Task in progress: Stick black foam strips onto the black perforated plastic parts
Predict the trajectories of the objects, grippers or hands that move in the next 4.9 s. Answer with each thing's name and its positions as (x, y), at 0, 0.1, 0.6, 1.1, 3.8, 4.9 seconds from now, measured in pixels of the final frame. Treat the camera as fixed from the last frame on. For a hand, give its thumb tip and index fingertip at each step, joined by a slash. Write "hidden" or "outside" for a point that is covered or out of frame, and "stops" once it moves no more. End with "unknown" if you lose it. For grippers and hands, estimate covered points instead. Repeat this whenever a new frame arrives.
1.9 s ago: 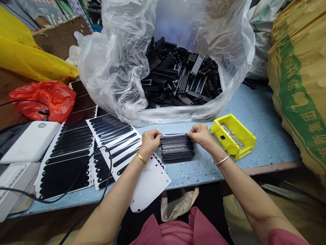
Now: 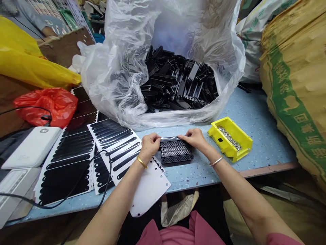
white backing sheet of foam strips: (129, 163) (129, 163) (129, 163) (129, 163) hidden (120, 176)
left hand: (160, 138)/(161, 141) (160, 138)/(161, 140) (170, 135)/(167, 131) (164, 135)/(160, 131) unknown
right hand: (178, 136)/(186, 140) (181, 135)/(186, 140) (185, 135)/(184, 140) (185, 135)/(184, 141) (123, 187)/(126, 190) (204, 163)/(205, 163)

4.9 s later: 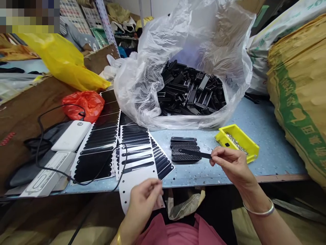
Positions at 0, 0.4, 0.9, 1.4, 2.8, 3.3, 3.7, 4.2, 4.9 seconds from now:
black foam strip: (196, 153) (192, 155) (188, 149) (199, 130) (183, 143) stops
left hand: (160, 184)/(161, 186) (181, 152)/(176, 157) (177, 150)/(177, 154) (172, 139)/(174, 134) (171, 143)/(173, 144) (172, 144)/(173, 144) (172, 147)/(174, 143) stops
right hand: (212, 157)/(213, 158) (208, 158)/(208, 159) (201, 149)/(203, 151) (210, 135)/(212, 136) (193, 141)/(197, 142) (193, 141)/(197, 142) (193, 142)/(197, 142) (194, 141)/(197, 142) (195, 140)/(198, 140)

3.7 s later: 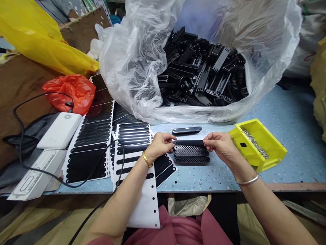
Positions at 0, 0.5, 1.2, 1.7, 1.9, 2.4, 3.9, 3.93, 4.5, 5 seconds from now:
right hand: (201, 142)/(206, 142) (202, 142)/(206, 142) (204, 140)/(207, 140) (203, 141)/(206, 142) (203, 140)/(207, 141) (204, 140)/(207, 141) (203, 140)/(207, 141) (203, 140)/(207, 141) (203, 139)/(206, 138) (215, 137)/(217, 141)

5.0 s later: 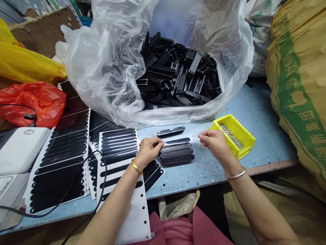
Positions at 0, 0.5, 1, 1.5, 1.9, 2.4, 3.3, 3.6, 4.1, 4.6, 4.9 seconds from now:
black foam strip: (177, 141) (176, 141) (177, 141) (176, 142) (176, 141) (176, 141) (175, 142) (166, 143) (176, 142) (173, 138) (173, 136)
black perforated plastic part: (176, 144) (176, 144) (176, 144) (176, 144) (176, 144) (176, 144) (176, 144) (167, 145) (176, 144) (173, 141) (173, 138)
left hand: (163, 143)/(164, 146) (163, 143)/(164, 146) (163, 143)/(164, 146) (163, 143)/(164, 147) (163, 143)/(164, 147) (163, 143)/(164, 147) (161, 142)/(163, 144) (184, 154)/(188, 142) (167, 157)/(173, 145) (161, 154)/(165, 142) (157, 149)/(163, 138)
right hand: (196, 136)/(198, 139) (187, 139)/(191, 143) (189, 137)/(192, 141) (188, 139)/(191, 142) (188, 139)/(191, 142) (188, 138)/(192, 142) (186, 137)/(190, 145) (186, 137)/(187, 144) (187, 137)/(188, 146) (185, 134)/(186, 142) (189, 130)/(186, 135)

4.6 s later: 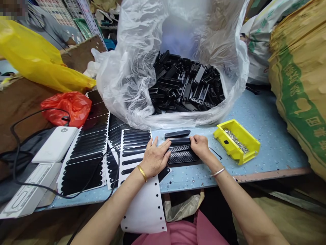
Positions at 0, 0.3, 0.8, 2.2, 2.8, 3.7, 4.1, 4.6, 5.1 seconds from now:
black foam strip: hidden hidden (139, 181) (137, 184) (137, 181) (181, 155) (182, 170) (183, 152) (184, 148)
white backing sheet of foam strips: (139, 176) (139, 176) (140, 182) (151, 179) (154, 179) (146, 182) (148, 176) stops
left hand: (169, 153)/(172, 143) (165, 148)/(170, 139) (123, 190)/(121, 177) (135, 194)/(136, 189) (137, 191)/(138, 185) (120, 183)/(117, 175) (171, 158)/(168, 165) (172, 153)/(168, 156) (173, 149)/(171, 151)
right hand: (191, 137)/(192, 144) (195, 132)/(192, 138) (173, 178)/(170, 179) (137, 185)/(138, 189) (138, 181)/(138, 188) (201, 158)/(199, 154) (204, 171)/(202, 172) (202, 152)/(200, 149) (199, 146)/(202, 146)

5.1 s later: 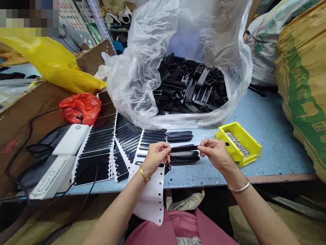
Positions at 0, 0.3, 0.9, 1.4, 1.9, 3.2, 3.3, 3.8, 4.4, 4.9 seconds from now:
black foam strip: (184, 148) (188, 145) (183, 143) (181, 143) stops
left hand: (174, 148)/(172, 149) (165, 153)/(169, 148) (169, 149)/(172, 146) (169, 148)/(172, 146) (168, 149)/(171, 144) (168, 142)/(170, 146) stops
right hand: (198, 146)/(201, 147) (202, 144)/(206, 144) (195, 141)/(199, 143) (192, 141)/(197, 142) (190, 141)/(196, 142) stops

